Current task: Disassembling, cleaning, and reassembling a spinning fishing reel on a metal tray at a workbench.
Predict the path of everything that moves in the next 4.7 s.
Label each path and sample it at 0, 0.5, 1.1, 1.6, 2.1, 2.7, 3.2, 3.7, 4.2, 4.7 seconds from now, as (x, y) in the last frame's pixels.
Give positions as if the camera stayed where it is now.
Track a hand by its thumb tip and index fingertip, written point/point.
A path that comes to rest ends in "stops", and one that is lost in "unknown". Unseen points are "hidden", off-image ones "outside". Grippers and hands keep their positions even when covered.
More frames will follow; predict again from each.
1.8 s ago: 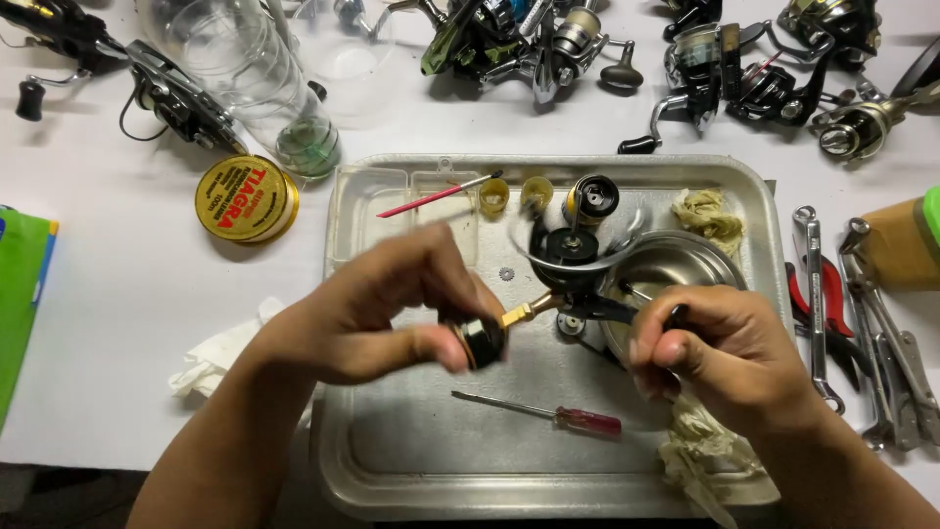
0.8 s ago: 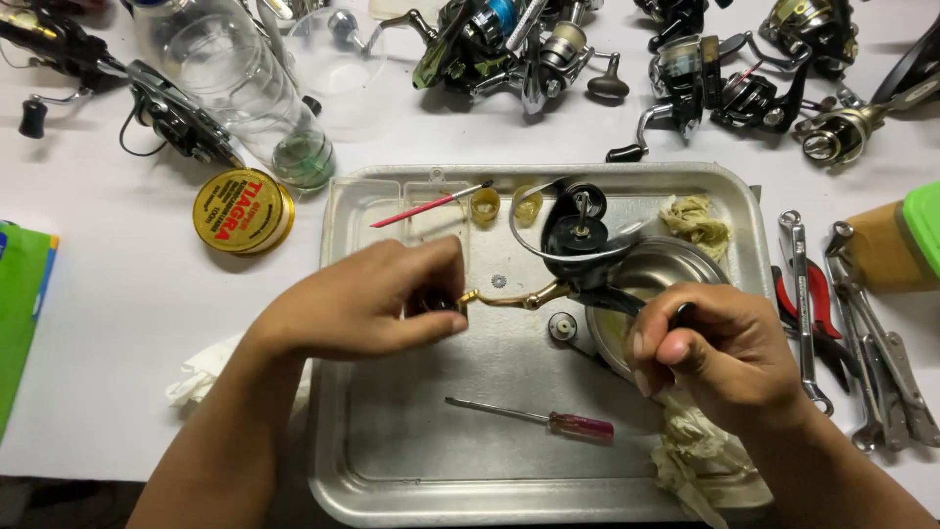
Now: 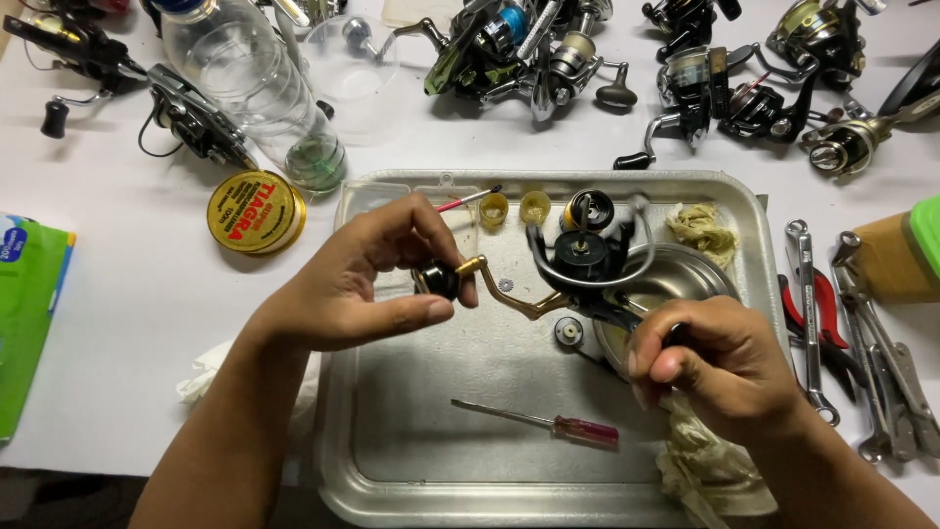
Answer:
black spinning reel with gold handle: (582, 279) (584, 275) (568, 302) (547, 323) (545, 324) (540, 326) (532, 339) stops
left hand: (453, 311)/(452, 269) (473, 457)/(507, 418) (426, 258)/(456, 243) (513, 365)/(550, 281) (507, 339)/(548, 274) (520, 398)/(556, 269) (530, 405)/(551, 283) (535, 402)/(559, 296) stops
right hand: (657, 365)/(642, 375) (671, 360)/(649, 367) (653, 411)/(640, 411) (649, 453)/(635, 449) (645, 454)/(636, 452) (631, 455)/(622, 452) (622, 467)/(613, 466) stops

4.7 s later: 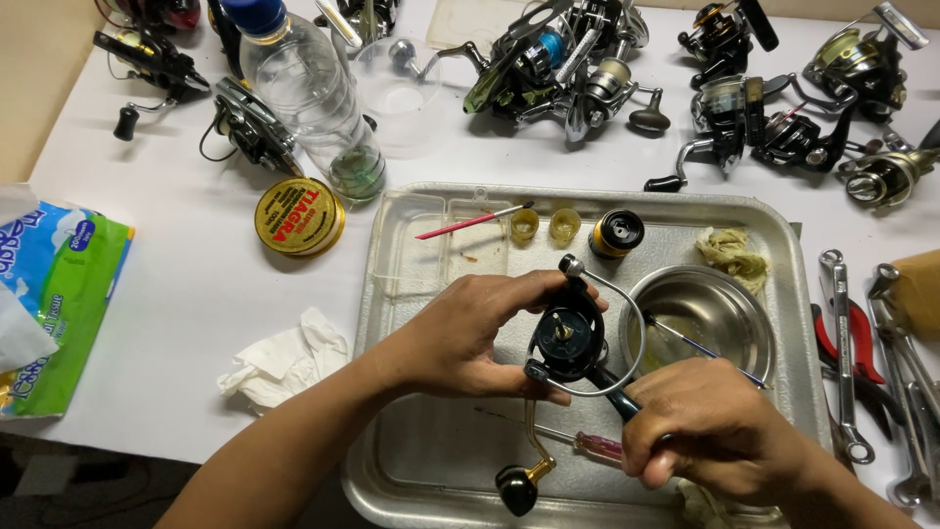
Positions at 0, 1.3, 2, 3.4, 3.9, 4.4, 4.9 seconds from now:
black spinning reel with gold handle: (568, 345) (572, 341) (583, 325) (480, 236) (489, 248) (499, 262) (513, 287)
left hand: (564, 404)/(593, 303) (562, 395)/(594, 286) (537, 328)/(577, 271) (474, 230)/(473, 200) (490, 256)/(486, 209) (491, 270)/(504, 215) (508, 304)/(525, 245)
right hand: (647, 478)/(634, 475) (648, 461)/(634, 463) (683, 414)/(667, 430) (724, 262)/(732, 252) (661, 287)/(665, 275) (574, 313)/(557, 295) (533, 272)/(532, 267)

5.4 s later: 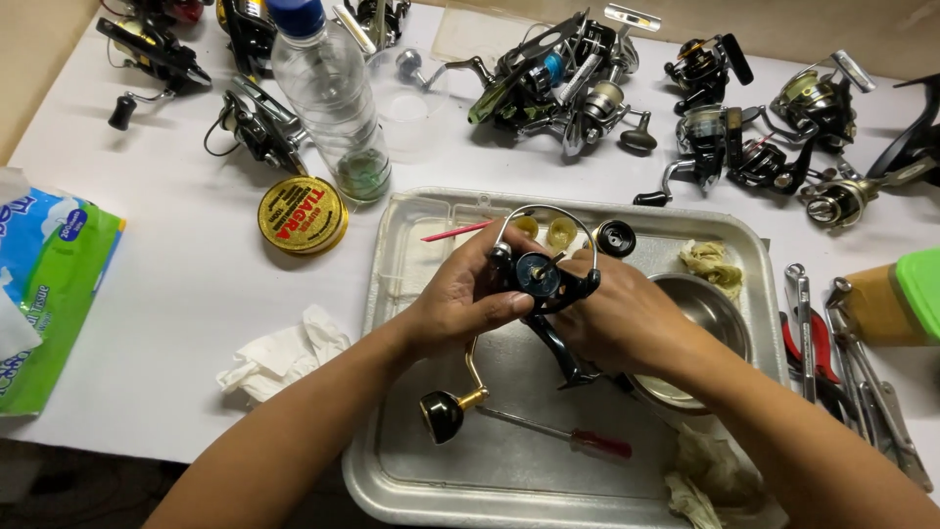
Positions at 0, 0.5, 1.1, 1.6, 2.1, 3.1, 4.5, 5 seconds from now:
black spinning reel with gold handle: (535, 289) (549, 327) (545, 329) stops
small metal washer: hidden (627, 306) (612, 308) (605, 318) (610, 317) (610, 316) (588, 327) (581, 324)
left hand: (531, 303)/(545, 255) (559, 339)/(566, 310) (562, 342)/(554, 320) (561, 347)/(555, 319) (560, 349)/(554, 321) (555, 344)/(549, 319) (558, 350)/(559, 320) (551, 345)/(550, 321)
right hand: (564, 301)/(559, 283) (644, 319)/(633, 299) (618, 315)/(604, 297) (604, 333)/(598, 307) (605, 337)/(606, 301) (604, 334)/(601, 300) (586, 347)/(585, 317) (667, 247)/(670, 221)

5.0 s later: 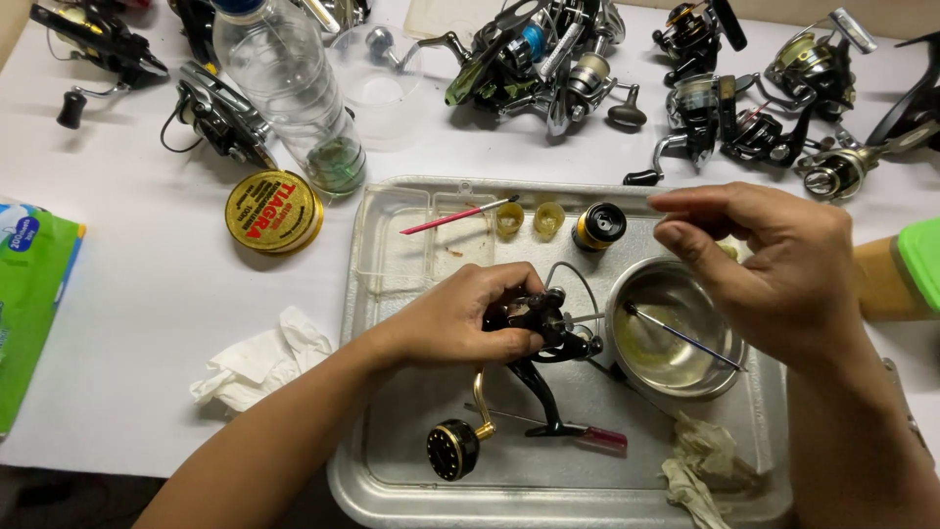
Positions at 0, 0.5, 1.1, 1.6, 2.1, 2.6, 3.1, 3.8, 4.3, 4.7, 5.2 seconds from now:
black spinning reel with gold handle: (529, 332) (527, 329) (539, 329) (547, 344) (548, 339) (549, 341) (553, 344) (558, 343) (554, 346) (552, 358) (554, 360)
black and gold spool: (599, 226) (594, 230) (662, 260) (651, 277) (627, 294) (620, 304) (624, 322) (630, 358) (617, 368) (610, 395) (613, 398)
small metal washer: (568, 320) (566, 315) (573, 297) (584, 322) hidden hidden hidden hidden hidden hidden hidden
red-handled paintbrush: (458, 216) (458, 216) (458, 216) (459, 235) (470, 281) (567, 287) stops
left hand: (539, 342)/(538, 317) (539, 334)/(536, 312) (542, 311)/(535, 311) (550, 336)/(540, 330) (550, 326)/(539, 325) (554, 329)/(541, 330) (554, 334)/(552, 336) (556, 363)/(580, 331) (552, 368)/(581, 334) (558, 373)/(582, 343) (555, 375)/(583, 346)
right hand: (658, 234)/(661, 205) (589, 258)/(578, 208) (685, 285)/(685, 236) (677, 295)/(681, 253) (651, 315)/(659, 281) (644, 327)/(652, 298) (646, 331)/(644, 335) (614, 410)/(627, 326) (596, 422)/(612, 339) (597, 423)/(602, 363) (604, 448)/(598, 368)

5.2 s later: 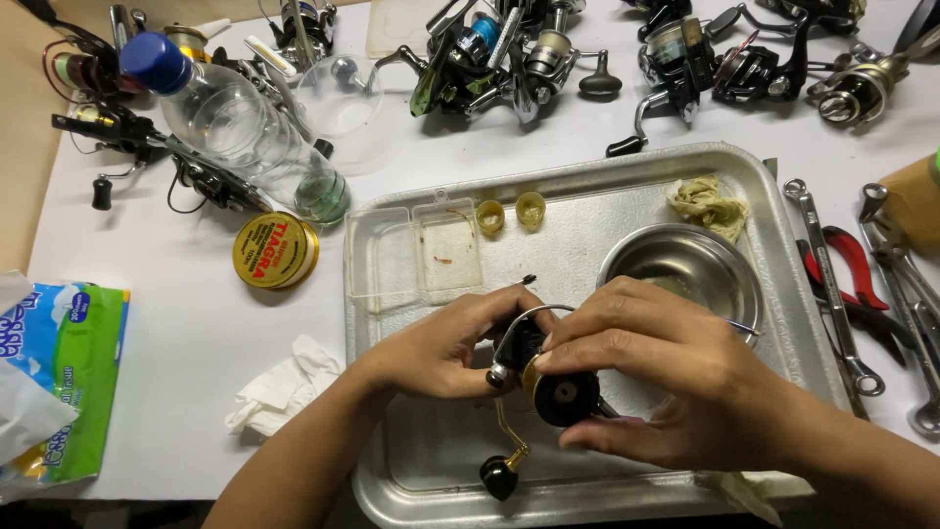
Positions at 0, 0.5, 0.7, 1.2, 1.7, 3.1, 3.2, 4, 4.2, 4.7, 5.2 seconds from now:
black spinning reel with gold handle: (523, 356) (517, 342) (520, 335) (518, 323) (520, 324) (492, 314) (488, 311) (491, 316) (496, 324) stops
black and gold spool: (561, 391) (558, 362) (565, 338) (566, 320) (568, 315) (528, 286) (524, 286) (526, 291) (535, 300) (543, 312) (543, 310)
round black drag knob: hidden hidden hidden hidden hidden hidden hidden (603, 299) (606, 294) (570, 297) (573, 301)
left hand: (524, 371)/(553, 337) (517, 365)/(550, 332) (531, 363)/(558, 309) (525, 345)/(552, 295) (520, 341)/(543, 295) (497, 296)/(527, 292) (492, 296)/(525, 288) (496, 297)/(519, 302) (503, 308)/(532, 303) (515, 319)/(528, 325) (514, 317)/(527, 326)
right hand: (560, 443)/(545, 363) (550, 409)/(548, 332) (551, 399)/(588, 317) (565, 363)/(591, 299) (573, 353)/(585, 283) (599, 314)/(588, 302) (590, 310)/(592, 309) (594, 321)/(596, 294) (602, 318)/(620, 281) (584, 321)/(583, 307) (577, 324)/(579, 306)

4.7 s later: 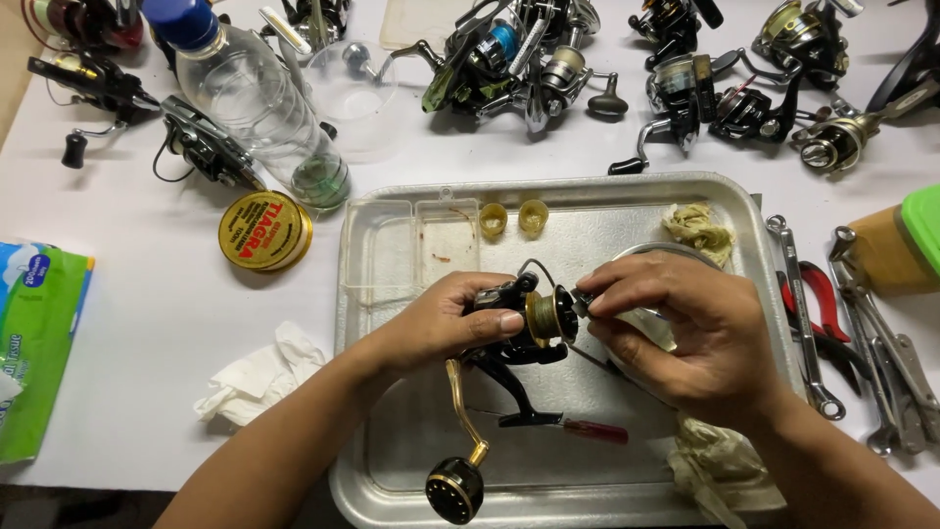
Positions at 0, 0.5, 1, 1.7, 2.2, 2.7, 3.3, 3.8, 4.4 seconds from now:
right hand: (594, 327)/(596, 313) (586, 330)/(592, 312) (589, 335)/(603, 323) (596, 336)/(596, 297) (591, 336)/(602, 311) (592, 333)/(603, 311) (599, 337)/(599, 304) (591, 338)/(602, 308) (601, 328)/(599, 294)

